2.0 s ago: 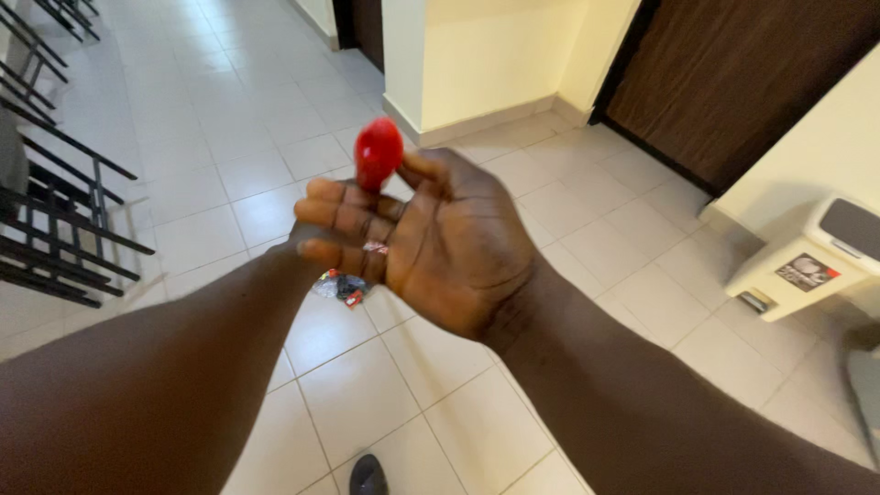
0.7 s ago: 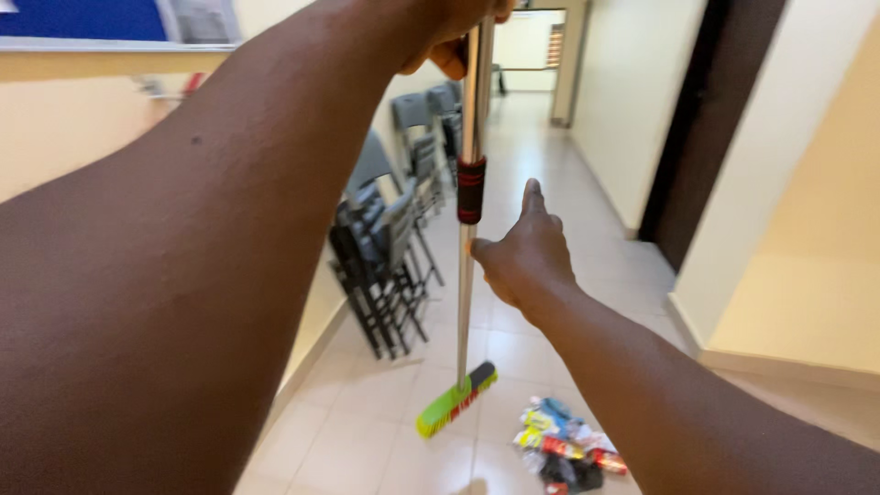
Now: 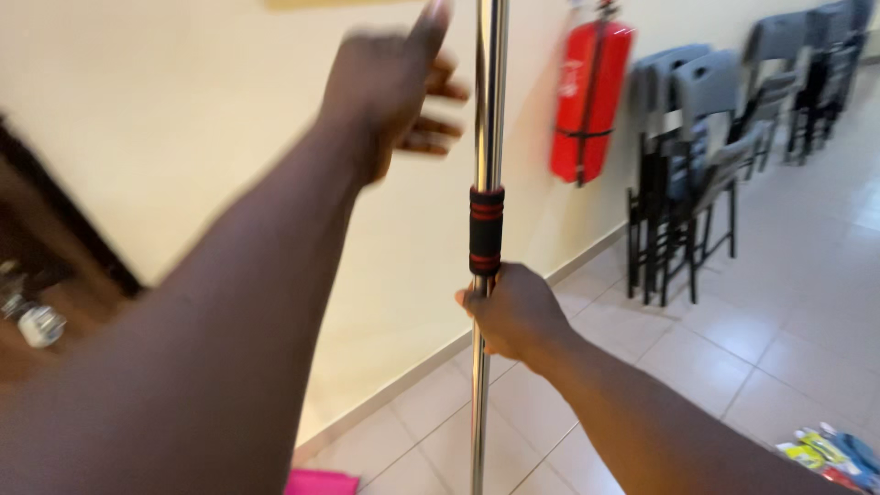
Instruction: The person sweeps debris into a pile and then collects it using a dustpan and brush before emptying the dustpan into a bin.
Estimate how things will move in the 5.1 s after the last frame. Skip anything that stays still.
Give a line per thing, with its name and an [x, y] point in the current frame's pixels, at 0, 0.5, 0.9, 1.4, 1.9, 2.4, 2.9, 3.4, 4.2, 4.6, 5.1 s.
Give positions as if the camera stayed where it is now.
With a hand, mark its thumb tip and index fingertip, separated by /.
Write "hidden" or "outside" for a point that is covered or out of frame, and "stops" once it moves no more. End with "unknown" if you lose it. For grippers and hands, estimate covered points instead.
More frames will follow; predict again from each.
green broom with steel handle: [485, 234] [326, 289] [190, 335] [260, 322] [586, 295] outside outside outside outside outside outside
pink long-handled dustpan: [322, 483] [322, 483] outside outside outside outside outside outside [724, 475] [712, 479] [693, 493]
pile of mixed wrappers and litter: [822, 456] [822, 456] [822, 456] [822, 456] [822, 456] [822, 456] [822, 456] [822, 456] [789, 421] [777, 437] [752, 461]
small red can: outside outside outside outside outside outside outside outside outside [831, 481] outside
crumpled white paper: outside outside outside outside outside outside outside outside outside [838, 467] outside
blue crumpled wrapper: [855, 448] [855, 448] [855, 448] [855, 448] [855, 448] [855, 448] [855, 448] [855, 448] [790, 407] [780, 430] hidden
left hand: [441, 36]/[445, 85] [236, 450]/[216, 440] outside [284, 452]/[261, 478] [452, 461]/[450, 472] [676, 485]/[664, 479] [770, 494]/[751, 484] [772, 482]/[760, 479] [802, 490]/[793, 485] [799, 487]/[793, 488] [822, 487]/[815, 494]
right hand: [457, 296]/[477, 305] [302, 364]/[335, 375] [166, 417]/[202, 422] [233, 396]/[266, 402] [538, 360]/[567, 377] outside outside outside outside outside outside

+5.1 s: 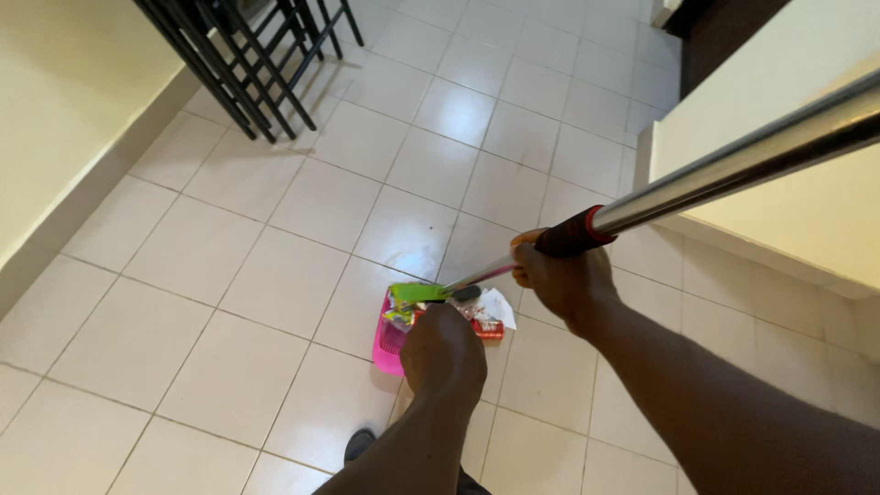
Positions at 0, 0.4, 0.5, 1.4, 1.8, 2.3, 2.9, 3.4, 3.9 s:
green broom with steel handle: [571, 235] [578, 233] [606, 216] outside outside outside outside outside outside
pink long-handled dustpan: [395, 341] [401, 341] [404, 334] [441, 403] [462, 451] [453, 453] [437, 467] [445, 444] [444, 464]
pile of mixed wrappers and litter: [410, 315] [403, 333] [409, 323] [467, 400] [476, 417] [471, 418] [464, 412] [482, 423] [486, 432]
small red can: [487, 329] [499, 360] [505, 360] [505, 360] [536, 442] [535, 427] [539, 451] [539, 451] [527, 480]
crumpled white paper: [494, 308] [496, 322] [506, 342] stops
blue crumpled wrapper: hidden hidden hidden [461, 385] [464, 408] [463, 407] [464, 395] [464, 386] [466, 399]
left hand: [457, 322]/[455, 329] [469, 325]/[461, 325] [464, 322]/[461, 324] [460, 423]/[438, 410] [472, 453]/[445, 434] [469, 453]/[444, 434] [468, 429]/[446, 408] [479, 459]/[461, 445] [487, 478]/[468, 460]
right hand: [518, 247]/[515, 249] [521, 250]/[520, 252] [543, 233]/[541, 238] outside/[869, 433] outside outside outside outside outside

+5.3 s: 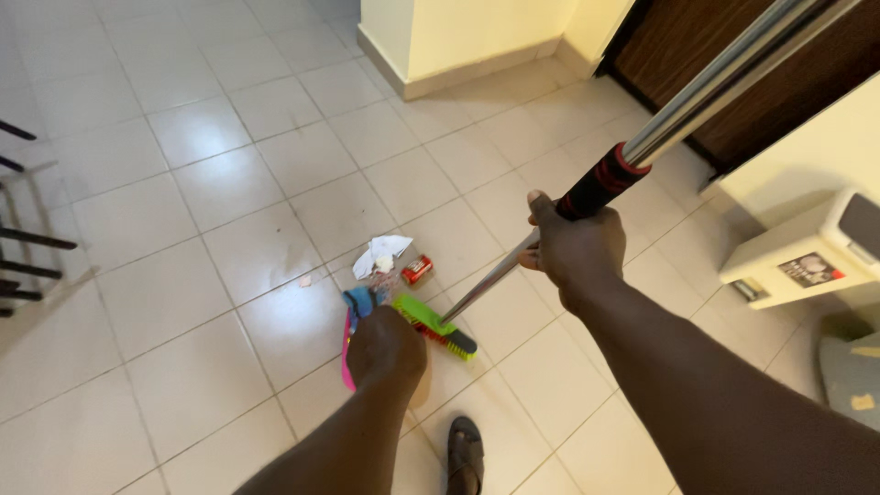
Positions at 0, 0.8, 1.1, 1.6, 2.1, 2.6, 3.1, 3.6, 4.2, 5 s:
green broom with steel handle: [598, 186] [666, 109] [668, 105] [676, 120] [726, 112] outside outside outside outside outside
pink long-handled dustpan: [360, 344] [360, 348] [353, 357] [388, 359] [417, 331] [509, 275] [670, 233] [817, 219] [814, 238] [866, 202]
pile of mixed wrappers and litter: [369, 311] [379, 325] [368, 337] [395, 348] [422, 328] [513, 272] [676, 230] [823, 217] [820, 236] [872, 199]
blue crumpled wrapper: [360, 298] [362, 307] [358, 315] [379, 310] [376, 282] [376, 282] [376, 282] hidden hidden hidden
left hand: [406, 328]/[399, 332] [403, 346]/[392, 351] [404, 351]/[391, 357] [447, 371]/[431, 369] [453, 368]/[438, 364] [516, 310]/[502, 304] [657, 248]/[636, 244] [735, 223]/[725, 215] [768, 249]/[751, 237] [843, 189]/[818, 188]
right hand: [534, 198]/[541, 225] [583, 124]/[594, 154] [588, 119]/[603, 147] [598, 130]/[613, 154] [642, 113]/[641, 148] [820, 69]/[802, 112] outside outside outside outside

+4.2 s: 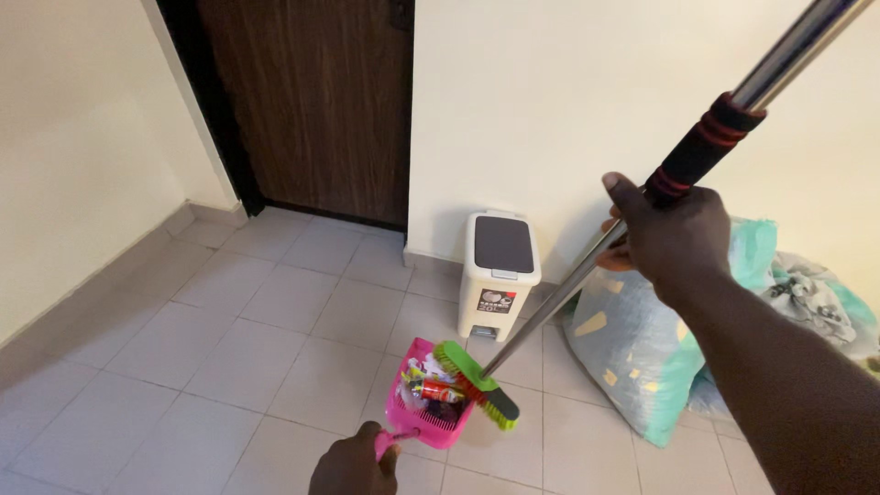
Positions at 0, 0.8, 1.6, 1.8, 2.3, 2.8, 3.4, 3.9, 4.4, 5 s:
green broom with steel handle: [687, 162] [728, 106] [551, 116] [509, 117] [467, 106] [448, 105] [416, 97] [423, 98] [455, 121] [486, 130]
pink long-handled dustpan: [432, 395] [430, 354] [422, 279] [429, 285] [424, 285] [425, 282] [401, 267] [404, 266] [424, 256] [427, 239]
pile of mixed wrappers and litter: [436, 388] [434, 346] [424, 274] [433, 279] [423, 276] [433, 275] [404, 268] [410, 266] [428, 252] [431, 234]
left hand: [393, 450]/[375, 441] [395, 365]/[380, 372] [401, 265]/[388, 270] [413, 252]/[402, 253] [418, 239]/[419, 220] [419, 223]/[414, 220] [402, 213]/[395, 211] [398, 217]/[395, 215] [401, 211]/[392, 208] [391, 197]/[379, 197]
right hand: [609, 181]/[621, 215] [656, 128]/[666, 161] [521, 164]/[539, 182] [477, 167]/[496, 188] [427, 167]/[452, 190] [409, 167]/[434, 190] [389, 163]/[412, 184] [394, 161]/[413, 186] [424, 174]/[448, 199] [455, 173]/[475, 196]

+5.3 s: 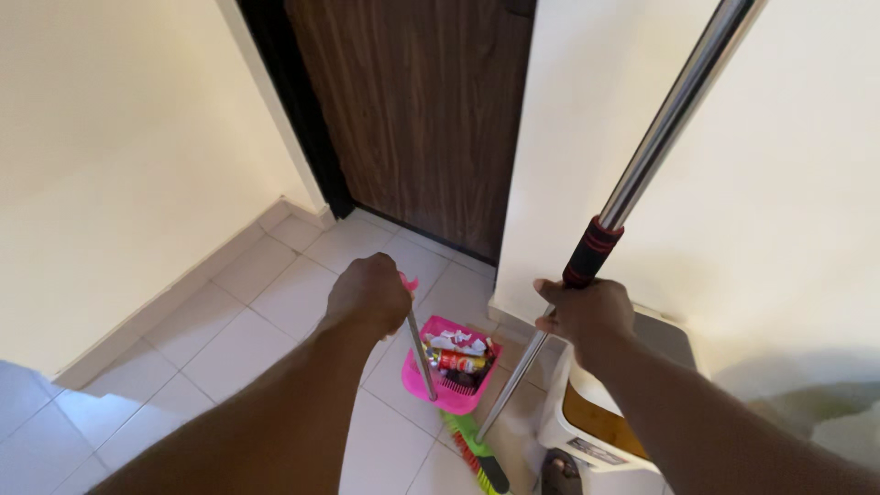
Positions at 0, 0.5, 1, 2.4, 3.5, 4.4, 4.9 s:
green broom with steel handle: [591, 253] [594, 198] [591, 181] [680, 190] [704, 184] stops
pink long-handled dustpan: [451, 364] [399, 357] [417, 386] [365, 478] [525, 494] [575, 442] [635, 459]
pile of mixed wrappers and litter: [457, 359] [407, 353] [423, 379] [378, 485] outside [604, 454] [664, 455]
left hand: [406, 295]/[391, 296] [364, 292]/[355, 281] [376, 307]/[359, 316] [294, 247]/[280, 257] outside/[503, 16] [610, 279]/[612, 234] [772, 283]/[752, 278]
right hand: [540, 279]/[556, 302] [543, 237]/[554, 244] [548, 221]/[570, 221] [570, 254]/[599, 266] [502, 270]/[501, 299] [702, 11]/[695, 85] outside

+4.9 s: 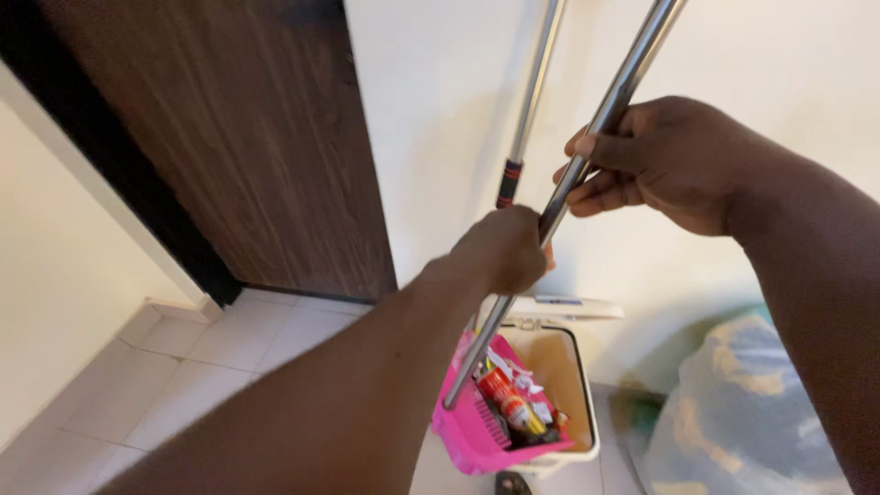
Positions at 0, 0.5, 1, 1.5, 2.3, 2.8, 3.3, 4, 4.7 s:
pink long-handled dustpan: [495, 410] [548, 398] [586, 421] [597, 431] [610, 401] [596, 397] [597, 398] [596, 413] [594, 419]
pile of mixed wrappers and litter: [512, 399] [559, 380] [601, 390] [611, 401] [612, 377] [601, 385] hidden hidden hidden
left hand: [548, 258]/[540, 257] [611, 256]/[603, 239] [626, 288]/[628, 277] [645, 291]/[653, 286] [652, 294]/[656, 288] [650, 291]/[655, 288] [672, 281]/[673, 281] [689, 263]/[681, 259] [694, 261]/[688, 253]
right hand: [578, 134]/[574, 163] [682, 149]/[669, 169] [697, 197]/[685, 216] [714, 231]/[710, 228] [685, 235]/[677, 256] [730, 213]/[714, 236] [759, 192]/[739, 219] [748, 189]/[726, 218] [759, 191]/[735, 218]

